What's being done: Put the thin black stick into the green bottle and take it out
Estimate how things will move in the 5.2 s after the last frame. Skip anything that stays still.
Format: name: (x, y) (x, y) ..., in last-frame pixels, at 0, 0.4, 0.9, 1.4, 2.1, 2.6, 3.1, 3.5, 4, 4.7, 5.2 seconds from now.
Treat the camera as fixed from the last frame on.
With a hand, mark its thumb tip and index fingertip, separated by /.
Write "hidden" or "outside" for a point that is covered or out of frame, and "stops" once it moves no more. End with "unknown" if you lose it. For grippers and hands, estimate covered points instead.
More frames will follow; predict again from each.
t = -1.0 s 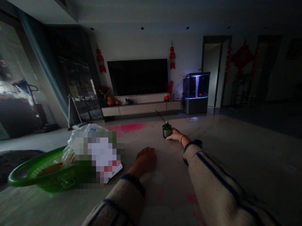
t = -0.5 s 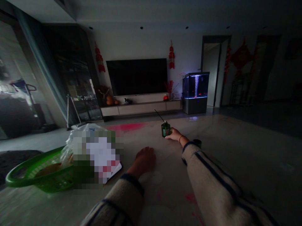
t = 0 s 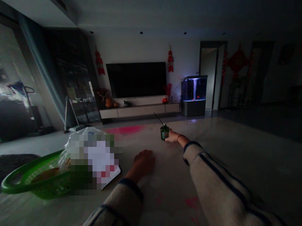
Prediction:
thin black stick: (158, 118) (158, 118) (158, 118) (158, 119) (164, 117) (172, 113) (177, 146) stops
left hand: (153, 157)/(151, 153) (149, 147)/(157, 134) (147, 149)/(155, 136) (146, 152)/(148, 152) stops

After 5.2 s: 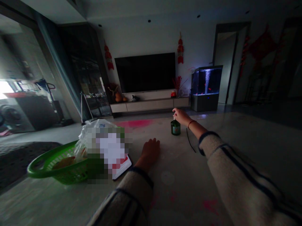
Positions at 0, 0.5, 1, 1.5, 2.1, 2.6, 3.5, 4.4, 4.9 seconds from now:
green glass bottle: (176, 128) (176, 128) (176, 128) (176, 128) (176, 128) (176, 128) (176, 128) (174, 128) (169, 139)
short white stick: (174, 117) (173, 117) (176, 114) (180, 116) (179, 141) stops
green bottle cap: hidden hidden hidden (214, 144) (214, 144) (214, 144) (185, 118) (173, 117) (169, 126)
left hand: (157, 146)/(158, 146) (157, 146)/(157, 146) (157, 146)/(157, 146) (156, 146)/(157, 147) (157, 146)/(157, 146) (157, 146)/(157, 146) (156, 147)/(157, 147) (156, 148)/(157, 147) (167, 150)/(159, 138)
right hand: (174, 116)/(172, 111) (173, 118)/(171, 115) (177, 109)/(175, 103) (181, 106)/(179, 103) (198, 134)/(205, 133) (206, 148)/(203, 142) (183, 124)/(182, 115) (172, 129)/(172, 124) (171, 140)/(169, 135)

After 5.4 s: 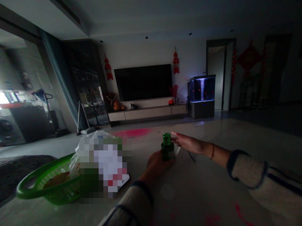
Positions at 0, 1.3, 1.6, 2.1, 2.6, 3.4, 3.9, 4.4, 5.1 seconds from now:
green glass bottle: (168, 152) (168, 151) (165, 149) (169, 144) (172, 142) (177, 140) stops
thin black stick: (191, 156) (189, 148) (189, 149) (184, 142) (186, 140) (189, 145) (190, 145) (190, 148) (190, 148)
short white stick: (178, 151) (179, 147) (181, 147) (181, 144) (183, 141) (184, 145) stops
green bottle cap: (167, 139) (167, 139) (164, 136) (168, 132) (171, 131) (175, 129) stops
left hand: (173, 161)/(168, 153) (172, 160)/(168, 155) (166, 156)/(159, 147) (169, 152)/(164, 145) unknown

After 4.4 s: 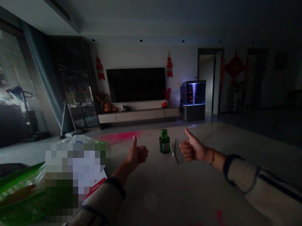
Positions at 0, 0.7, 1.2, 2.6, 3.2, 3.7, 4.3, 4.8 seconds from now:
green glass bottle: (165, 145) (165, 145) (164, 146) (164, 145) (163, 147) (165, 151) (168, 158) (169, 162)
green bottle cap: (164, 134) (164, 134) (164, 134) (164, 134) (163, 135) (164, 138) (166, 143) (167, 145)
left hand: (135, 136)/(138, 152) (143, 139)/(143, 153) (149, 150)/(150, 156) (157, 161)/(157, 167) (157, 162)/(157, 167) (157, 162)/(156, 166) (157, 165)/(158, 166) (159, 171)/(160, 166)
right hand: (186, 130)/(190, 146) (179, 126)/(188, 140) (160, 139)/(165, 131) (160, 146)/(165, 140) (159, 149)/(164, 141) (161, 154)/(165, 144) (163, 162)/(166, 148) (164, 165)/(167, 150)

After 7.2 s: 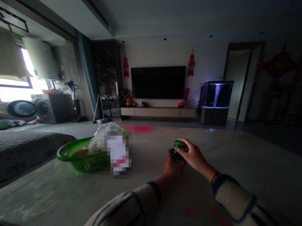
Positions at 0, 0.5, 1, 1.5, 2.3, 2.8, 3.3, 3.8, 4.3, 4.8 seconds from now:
green bottle cap: (179, 146) (181, 145) (179, 145) (179, 145) (182, 143) (182, 144) (184, 142) (185, 142) (187, 140) (185, 144)
left hand: (186, 162)/(177, 151) (186, 160)/(176, 150) (185, 160)/(176, 150) (185, 160)/(177, 151) (188, 160)/(177, 150) (188, 159)/(179, 149) (189, 158)/(181, 150) (190, 158)/(185, 151) (188, 154)/(182, 148) (185, 156)/(180, 150)
right hand: (176, 148)/(177, 141) (178, 148)/(178, 140) (177, 148)/(177, 139) (177, 147)/(177, 140) (178, 145)/(183, 142) (176, 146)/(184, 143) (180, 145)/(184, 140) (184, 141)/(183, 136) (188, 139)/(187, 134) (185, 143)/(185, 135)

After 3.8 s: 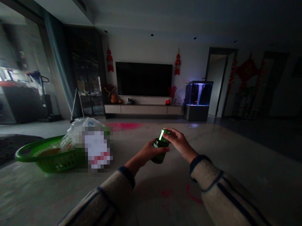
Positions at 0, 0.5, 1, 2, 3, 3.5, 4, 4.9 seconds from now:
green bottle cap: (165, 135) (167, 133) (165, 137) (165, 141) stops
left hand: (169, 149)/(166, 144) (167, 146)/(163, 141) (165, 148)/(162, 144) (166, 154)/(161, 147) stops
right hand: (163, 134)/(164, 130) (167, 132)/(167, 128) (165, 136)/(166, 130) (165, 142)/(168, 135) (170, 135)/(170, 136) (167, 139)/(170, 136) stops

